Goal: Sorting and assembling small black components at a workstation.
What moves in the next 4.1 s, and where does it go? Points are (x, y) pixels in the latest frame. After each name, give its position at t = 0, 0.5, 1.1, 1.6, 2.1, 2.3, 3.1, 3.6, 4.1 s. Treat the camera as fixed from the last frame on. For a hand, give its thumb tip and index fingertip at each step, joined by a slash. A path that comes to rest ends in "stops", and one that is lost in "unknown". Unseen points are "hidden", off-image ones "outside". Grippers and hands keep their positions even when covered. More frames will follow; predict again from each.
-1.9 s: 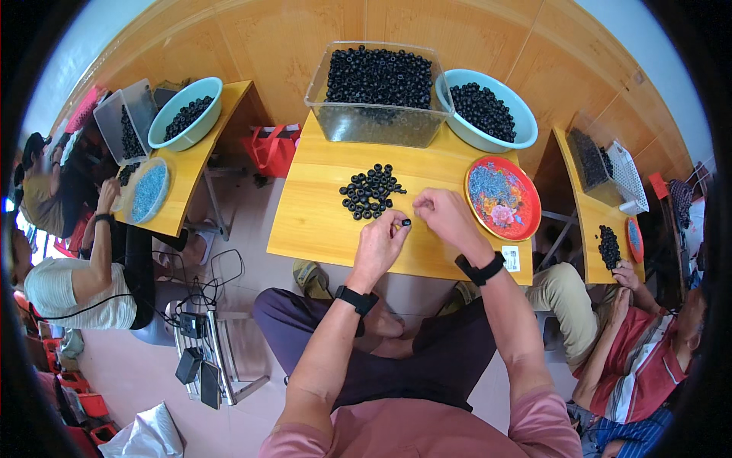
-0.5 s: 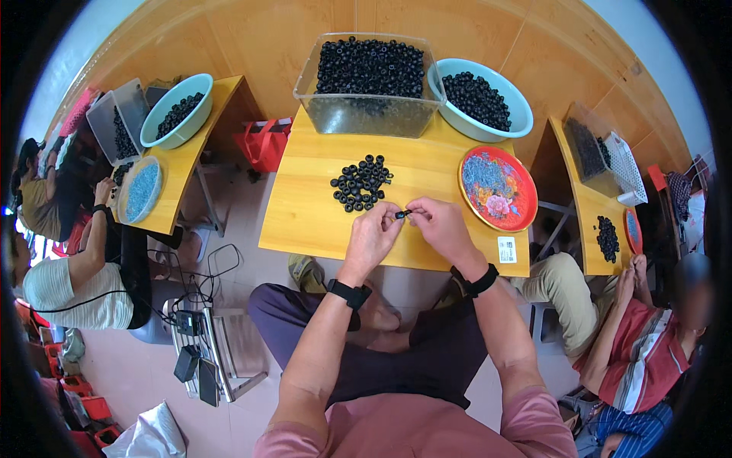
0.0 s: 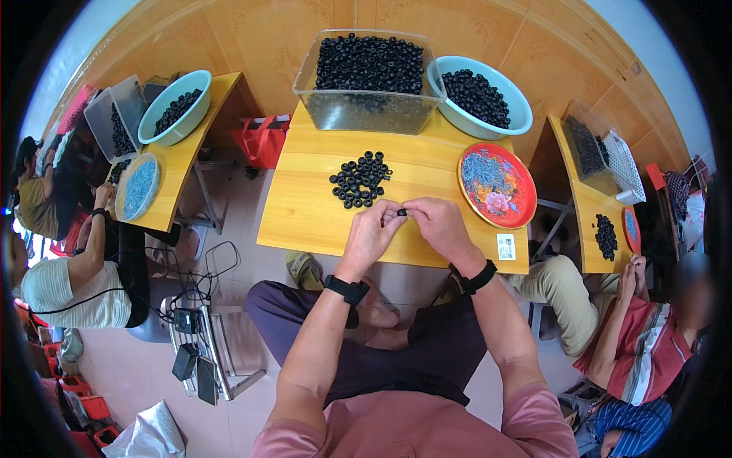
small black toy wheel: (400, 213) (400, 213) (403, 217) (404, 222) (398, 231) (395, 230) (396, 232) (396, 229) hidden
left hand: (401, 217)/(397, 210) (401, 217)/(398, 215) (405, 225)/(399, 210) (411, 230)/(404, 215) (403, 233)/(393, 229) (401, 232)/(390, 227) (406, 236)/(395, 230) (404, 234)/(396, 225) (411, 235)/(401, 231)
right hand: (411, 210)/(407, 206) (412, 209)/(405, 205) (410, 210)/(410, 205) (408, 222)/(412, 218) (402, 228)/(405, 226) (398, 227)/(401, 225) (401, 230)/(403, 229) (402, 227)/(405, 225) (494, 135)/(498, 120)

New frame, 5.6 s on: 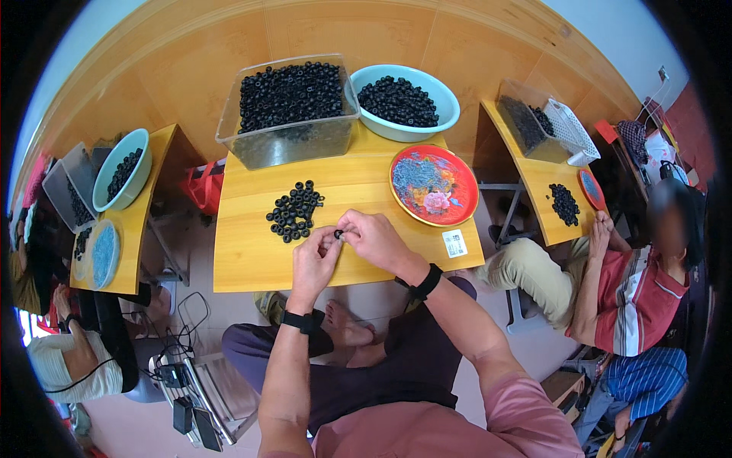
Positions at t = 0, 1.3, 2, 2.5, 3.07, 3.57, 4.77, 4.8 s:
right hand: (348, 231)/(344, 225) (434, 188)/(432, 185) (339, 243)/(342, 237) (342, 245)/(344, 237) (342, 238)/(345, 234) (350, 234)/(352, 235) (345, 230)/(342, 230) (345, 229)/(342, 230)

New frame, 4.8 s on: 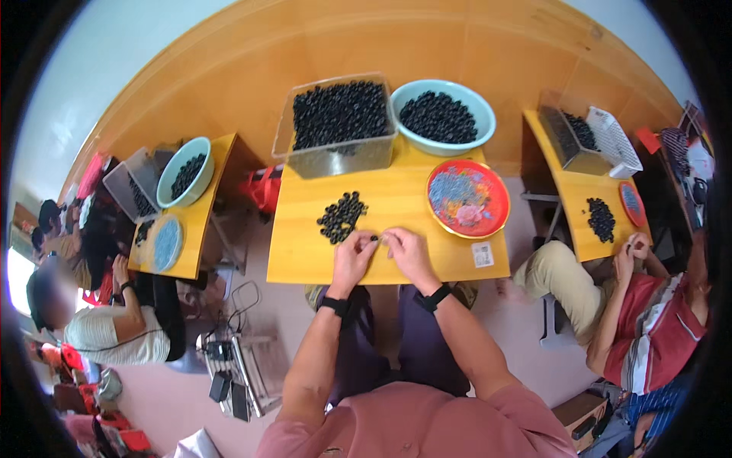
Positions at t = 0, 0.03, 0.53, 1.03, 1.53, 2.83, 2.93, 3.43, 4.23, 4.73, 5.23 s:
left hand: (372, 244)/(369, 240) (372, 243)/(369, 239) (381, 249)/(377, 243) (385, 245)/(381, 240) (387, 247)/(381, 242) (383, 247)/(380, 240) stops
right hand: (384, 238)/(383, 238) (384, 236)/(382, 237) (385, 244)/(385, 241) (387, 241)/(390, 241) (374, 214)/(374, 212) (393, 241)/(393, 236) (394, 240)/(393, 234) (389, 241)/(390, 239) (386, 236)/(383, 233) stops

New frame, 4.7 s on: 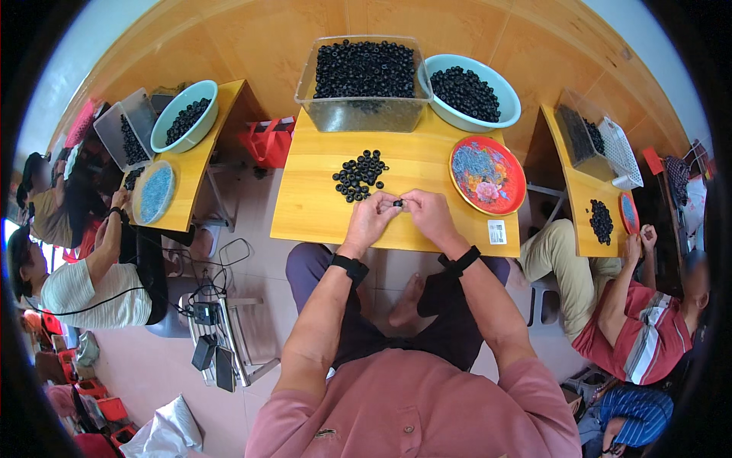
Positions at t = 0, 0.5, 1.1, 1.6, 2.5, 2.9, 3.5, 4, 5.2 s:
left hand: (398, 207)/(394, 201) (396, 205)/(393, 201) (394, 206)/(393, 203) (387, 191)/(388, 196) (394, 205)/(391, 201) stops

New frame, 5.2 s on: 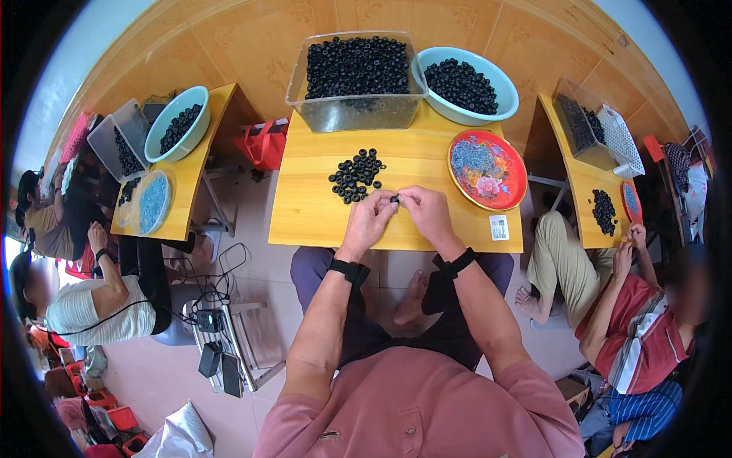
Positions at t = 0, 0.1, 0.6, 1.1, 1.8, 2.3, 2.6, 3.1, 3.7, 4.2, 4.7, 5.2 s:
small black toy wheel: hidden hidden hidden hidden hidden hidden hidden hidden (390, 183) (396, 205) stops
left hand: (394, 204)/(393, 198) (395, 202)/(393, 198) (391, 197)/(390, 198) (398, 205)/(391, 194) (406, 210)/(396, 203) (400, 210)/(388, 211) (407, 213)/(390, 205) (407, 208)/(395, 211) (397, 208)/(387, 215) (397, 207)/(394, 201) stops
right hand: (403, 196)/(401, 193) (402, 194)/(400, 192) (399, 194)/(395, 193) (401, 193)/(401, 190) (402, 205)/(406, 205) (397, 205)/(400, 205) (403, 202)/(401, 197) (433, 139)/(427, 134) (392, 190)/(397, 184) (404, 206)/(400, 199) (489, 186)/(485, 184) (500, 187)/(499, 183)

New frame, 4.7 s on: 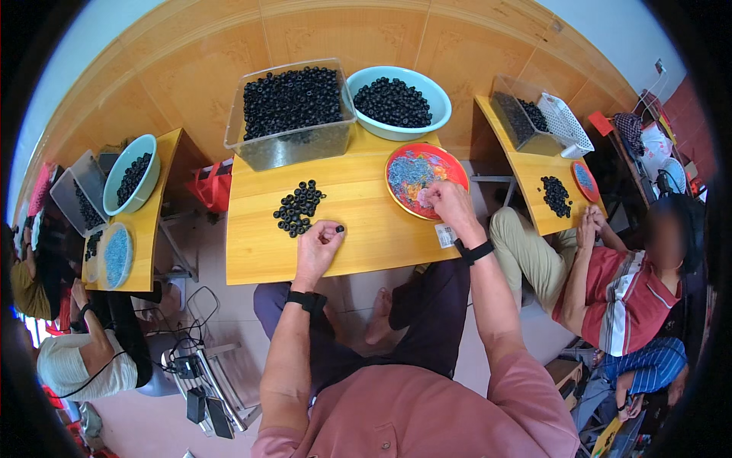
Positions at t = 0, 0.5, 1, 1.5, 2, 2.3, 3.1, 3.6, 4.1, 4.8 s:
right hand: (432, 197)/(428, 196) (443, 196)/(442, 192) (457, 194)/(454, 192) (428, 197)/(428, 196) (438, 186)/(437, 183) (445, 192)/(442, 191) (429, 191)/(425, 189) (362, 221)/(361, 215) (347, 232)/(348, 226) (354, 227)/(356, 224)

